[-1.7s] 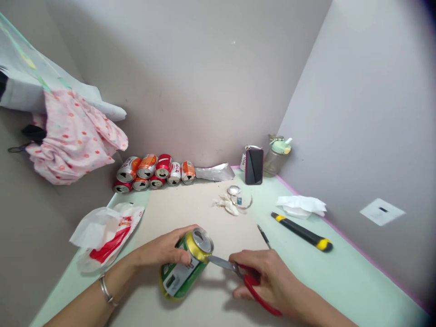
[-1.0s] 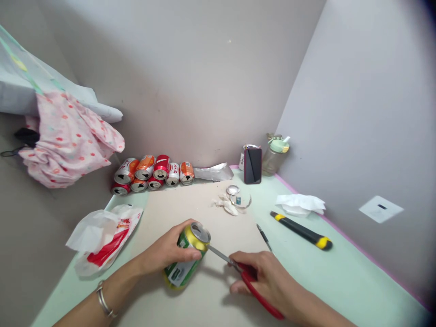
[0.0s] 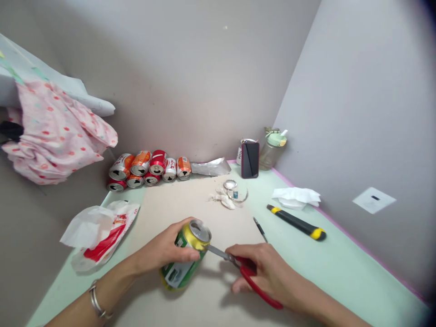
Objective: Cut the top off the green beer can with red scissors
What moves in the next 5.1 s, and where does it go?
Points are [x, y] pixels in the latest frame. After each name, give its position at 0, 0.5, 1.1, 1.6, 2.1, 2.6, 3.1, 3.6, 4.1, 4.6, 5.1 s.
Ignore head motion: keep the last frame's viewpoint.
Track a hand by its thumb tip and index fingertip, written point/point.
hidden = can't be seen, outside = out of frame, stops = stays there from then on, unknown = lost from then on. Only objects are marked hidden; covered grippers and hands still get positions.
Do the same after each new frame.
green beer can: [185, 255] [177, 268] [181, 261] [189, 237] [187, 243] [186, 260] [185, 257] [184, 270] [186, 261] [183, 260] [188, 228]
red-handled scissors: [242, 268] [241, 279] [244, 271] [240, 255] [241, 255] [242, 261] [244, 264] [250, 284] [247, 269] [247, 269] [242, 257]
left hand: [204, 254]/[204, 234] [177, 284]/[204, 247] [197, 259]/[204, 240] [204, 237]/[196, 218] [205, 241]/[202, 224] [200, 247]/[206, 235] [201, 252]/[204, 235] [202, 275]/[206, 250] [206, 257]/[207, 238] [201, 254]/[203, 239] [202, 234]/[194, 214]
right hand: [223, 287]/[242, 273] [223, 310]/[242, 285] [224, 294]/[245, 285] [226, 261]/[236, 253] [225, 273]/[237, 260] [225, 280]/[231, 258] [226, 288]/[239, 271] [234, 312]/[235, 292] [230, 295]/[244, 278] [233, 287]/[251, 282] [231, 267]/[236, 261]

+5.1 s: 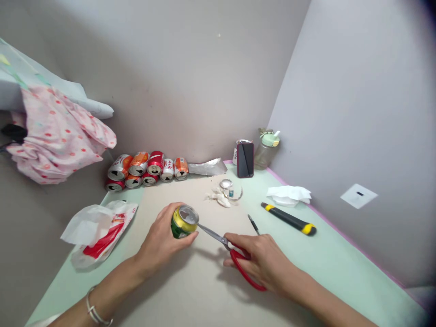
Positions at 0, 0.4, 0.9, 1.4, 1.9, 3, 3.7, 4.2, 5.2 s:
green beer can: [183, 224] [179, 246] [181, 239] [181, 236] [179, 247] [183, 224] [180, 242] [178, 240] [179, 237]
red-handled scissors: [234, 251] [236, 256] [234, 252] [233, 253] [234, 260] [232, 250] stops
left hand: [197, 230]/[189, 212] [196, 238]/[197, 225] [198, 236]/[196, 221] [198, 237]/[195, 222] [196, 243]/[196, 224] [196, 231]/[189, 212] [199, 232]/[195, 218] [195, 226]/[194, 218] [197, 232]/[193, 217]
right hand: [224, 260]/[229, 255] [223, 270]/[233, 265] [223, 265]/[228, 255] [223, 265]/[229, 258] [222, 275]/[238, 270] [224, 261]/[221, 240] [223, 265]/[226, 259] [226, 268]/[224, 256] [223, 268]/[226, 248]

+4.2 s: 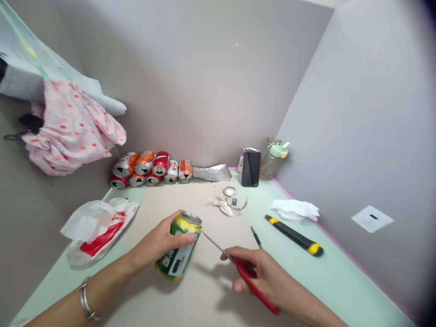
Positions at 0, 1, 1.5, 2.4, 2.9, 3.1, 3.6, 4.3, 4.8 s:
green beer can: [179, 246] [179, 243] [182, 245] [182, 254] [181, 246] [175, 265] [175, 276] [181, 266] [182, 266]
red-handled scissors: [238, 266] [236, 263] [236, 265] [237, 274] [235, 266] [235, 272] [240, 291] [238, 282] [238, 276]
left hand: [198, 234]/[196, 224] [199, 240]/[195, 223] [201, 245]/[198, 225] [200, 250]/[199, 233] [202, 243]/[199, 225] [194, 255]/[201, 235] [192, 276]/[204, 250] [203, 273]/[208, 244] [201, 277]/[208, 246]
right hand: [226, 283]/[225, 268] [222, 282]/[227, 259] [222, 278]/[228, 262] [219, 284]/[239, 284] [219, 275]/[232, 272] [216, 287]/[236, 281] [220, 319]/[240, 302] [221, 300]/[237, 291] [222, 307]/[229, 283]

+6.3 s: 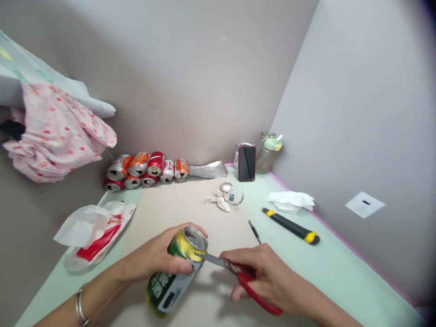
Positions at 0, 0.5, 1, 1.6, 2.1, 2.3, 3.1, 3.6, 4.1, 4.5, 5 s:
green beer can: [176, 270] [180, 251] [176, 272] [177, 259] [180, 241] [177, 257] [176, 273] [177, 262] [178, 253] [179, 246] [178, 244]
red-handled scissors: [240, 274] [237, 261] [243, 284] [236, 270] [233, 259] [235, 264] [242, 287] [236, 274] [235, 268] [237, 259] [236, 262]
left hand: [193, 274]/[205, 240] [199, 247]/[197, 225] [196, 270]/[204, 238] [197, 258]/[201, 233] [195, 243]/[191, 216] [199, 249]/[197, 232] [194, 278]/[204, 243] [197, 264]/[197, 242] [199, 252]/[198, 225] [190, 234]/[196, 222] [194, 237]/[196, 219]
right hand: [223, 304]/[241, 287] [221, 281]/[238, 274] [223, 310]/[233, 293] [219, 288]/[230, 275] [219, 276]/[231, 269] [219, 287]/[232, 273] [226, 316]/[237, 304] [218, 297]/[245, 285] [214, 282]/[231, 277] [220, 277]/[230, 264] [220, 281]/[230, 269]

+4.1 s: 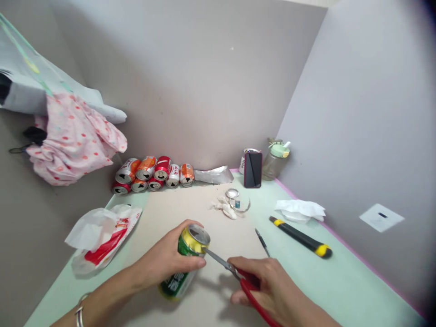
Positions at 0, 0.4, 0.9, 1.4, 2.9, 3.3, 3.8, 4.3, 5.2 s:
green beer can: [185, 263] [186, 256] [185, 253] [184, 257] [189, 266] [189, 260] [187, 257] [190, 239] [213, 285]
red-handled scissors: [243, 281] [245, 271] [244, 274] [240, 277] [249, 288] [243, 280] [242, 276] [244, 271] [236, 270]
left hand: [207, 263]/[204, 233] [198, 244]/[203, 230] [202, 246]/[202, 227] [203, 254]/[202, 242] [202, 272]/[206, 247] [208, 264]/[208, 237] [206, 253]/[205, 237] [199, 251]/[196, 222] [213, 315]/[230, 261]
right hand: [222, 296]/[239, 290] [228, 291]/[237, 276] [228, 294]/[237, 282] [227, 295]/[236, 287] [233, 315]/[246, 302] [230, 302]/[238, 285] [235, 306]/[237, 293] [235, 293]/[247, 283] [229, 286]/[223, 256]

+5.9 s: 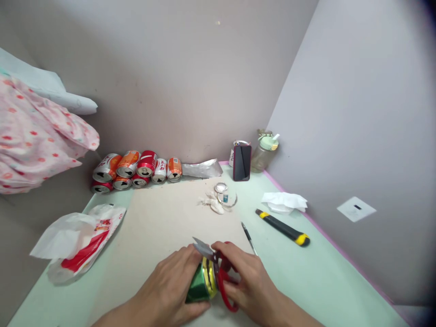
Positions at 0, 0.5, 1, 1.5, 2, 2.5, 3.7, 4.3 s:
green beer can: [199, 282] [198, 283] [198, 282] [199, 283] [200, 286] [200, 293] [167, 246] [168, 246]
red-handled scissors: [219, 267] [218, 267] [219, 266] [223, 260] [224, 262] [224, 267] [226, 256] [224, 269]
left hand: [199, 303]/[211, 256] [200, 299]/[213, 258] [199, 299]/[213, 255] [197, 296]/[214, 259] [199, 302]/[218, 265] [207, 314]/[218, 267] [174, 225]/[182, 217] [177, 235]/[182, 220]
right hand: [225, 274]/[209, 249] [228, 277]/[210, 248] [228, 277]/[212, 247] [217, 281]/[211, 249] [213, 289]/[211, 251] [213, 296]/[212, 255] [217, 283]/[209, 246] [215, 301]/[208, 267]

